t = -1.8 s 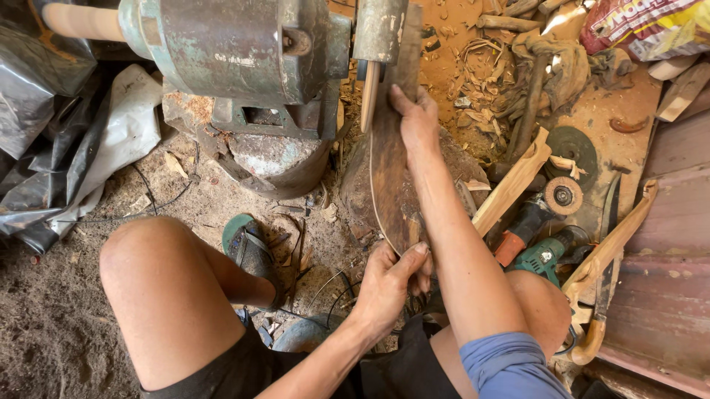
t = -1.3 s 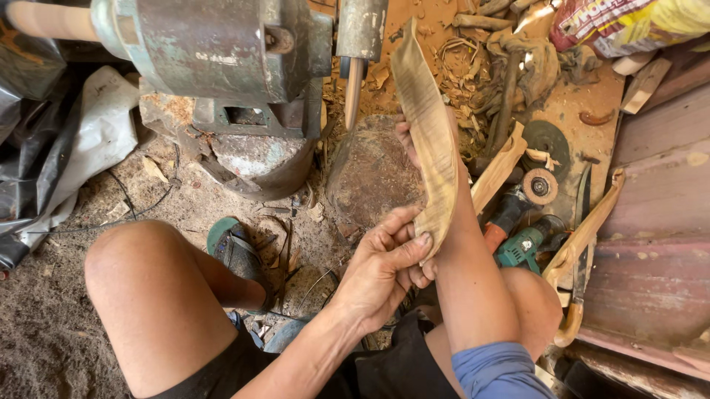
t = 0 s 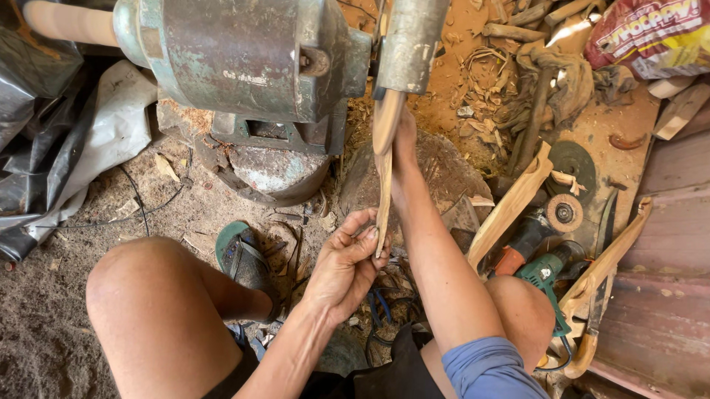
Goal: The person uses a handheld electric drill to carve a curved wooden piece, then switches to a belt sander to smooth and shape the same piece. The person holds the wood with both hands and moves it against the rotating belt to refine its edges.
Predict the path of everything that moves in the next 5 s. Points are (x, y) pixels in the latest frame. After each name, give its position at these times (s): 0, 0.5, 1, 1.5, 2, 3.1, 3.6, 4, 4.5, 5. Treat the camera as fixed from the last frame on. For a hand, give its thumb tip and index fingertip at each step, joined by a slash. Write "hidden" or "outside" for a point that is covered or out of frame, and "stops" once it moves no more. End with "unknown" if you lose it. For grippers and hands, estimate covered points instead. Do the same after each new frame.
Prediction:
curved blade-shaped wooden piece: (384, 139) (391, 105) (388, 87) (391, 67) (394, 82) (449, 165) (467, 202) (459, 213) (413, 203) (389, 207)
left hand: (375, 231)/(379, 214) (378, 188)/(384, 176) (376, 170)/(382, 158) (361, 167)/(370, 164) (365, 168)/(389, 162) (406, 292)/(409, 275) (453, 342)/(457, 307) (449, 355)/(458, 321) (433, 261)/(393, 223) (412, 272)/(375, 229)
right hand: (398, 101)/(378, 109) (403, 82)/(385, 85) (403, 82)/(385, 84) (406, 81)/(388, 82) (408, 78)/(389, 82) (472, 112)/(435, 100) (482, 122)/(439, 123) (470, 120)/(434, 124) (442, 144)/(419, 138) (405, 117)/(385, 127)

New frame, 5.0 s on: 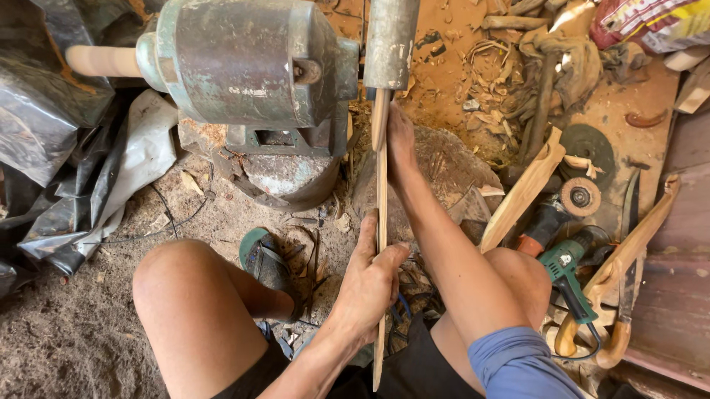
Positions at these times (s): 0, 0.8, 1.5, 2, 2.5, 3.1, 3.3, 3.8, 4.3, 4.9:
curved blade-shaped wooden piece: (383, 194) (369, 238) (367, 274) (376, 241) (384, 199) (373, 230) (368, 249) (433, 302) (437, 302) (399, 198)
left hand: (402, 250)/(368, 215) (385, 344)/(363, 283) outside/(358, 339) (398, 339)/(372, 279) (403, 261)/(375, 214) (391, 324)/(367, 267) (388, 366)/(360, 300) (414, 327)/(415, 286) (406, 309)/(411, 270) (419, 289)/(388, 243)
right hand: (394, 108)/(377, 119) (383, 149)/(378, 137) (380, 201)/(376, 187) (386, 140)/(384, 120) (394, 97)/(373, 107) (386, 132)/(384, 112) (380, 162)/(378, 138) (423, 172)/(405, 167) (420, 162)/(398, 159) (416, 116)/(393, 124)

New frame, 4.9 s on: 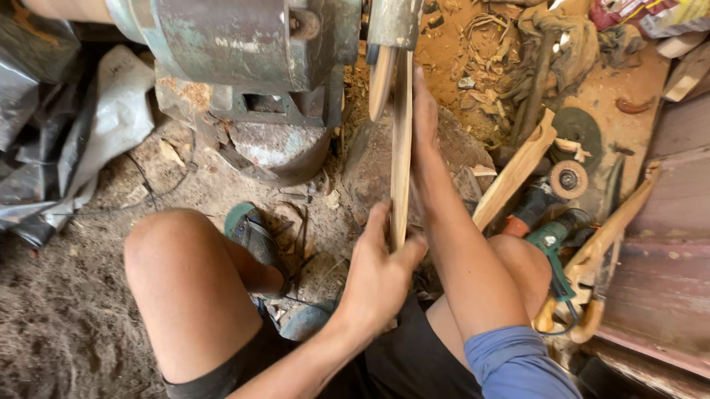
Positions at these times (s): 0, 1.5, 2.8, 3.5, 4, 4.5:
curved blade-shaped wooden piece: (402, 161) (382, 150) (476, 292) (467, 281) (460, 281) (463, 222)
left hand: (425, 247)/(392, 203) (405, 249)/(400, 229) (480, 395)/(494, 347) (463, 386)/(484, 338) (454, 373)/(470, 333) (416, 353)/(406, 292)
right hand: (421, 76)/(395, 86) (395, 98)/(371, 113) (480, 169)/(432, 161) (470, 161)/(436, 144) (465, 158)/(426, 145) (519, 153)/(474, 127)

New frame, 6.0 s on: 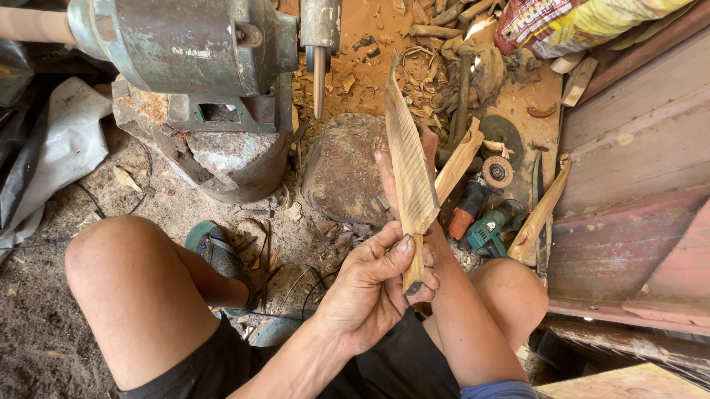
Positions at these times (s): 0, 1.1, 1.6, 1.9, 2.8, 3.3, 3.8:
curved blade-shaped wooden piece: (410, 172) (347, 101) (326, 70) (328, 72) (329, 133) (341, 182) (388, 207)
left hand: (405, 238)/(422, 229) (366, 172)/(365, 167) (349, 133)/(344, 128) (345, 128)/(345, 128) (342, 223)/(343, 230) (357, 295)/(359, 301) (385, 243)/(386, 235)
right hand: (380, 153)/(409, 127) (363, 77)/(338, 87) (347, 65)/(329, 81) (348, 62)/(329, 77) (342, 117)/(321, 130) (354, 155)/(337, 150) (385, 140)/(371, 145)

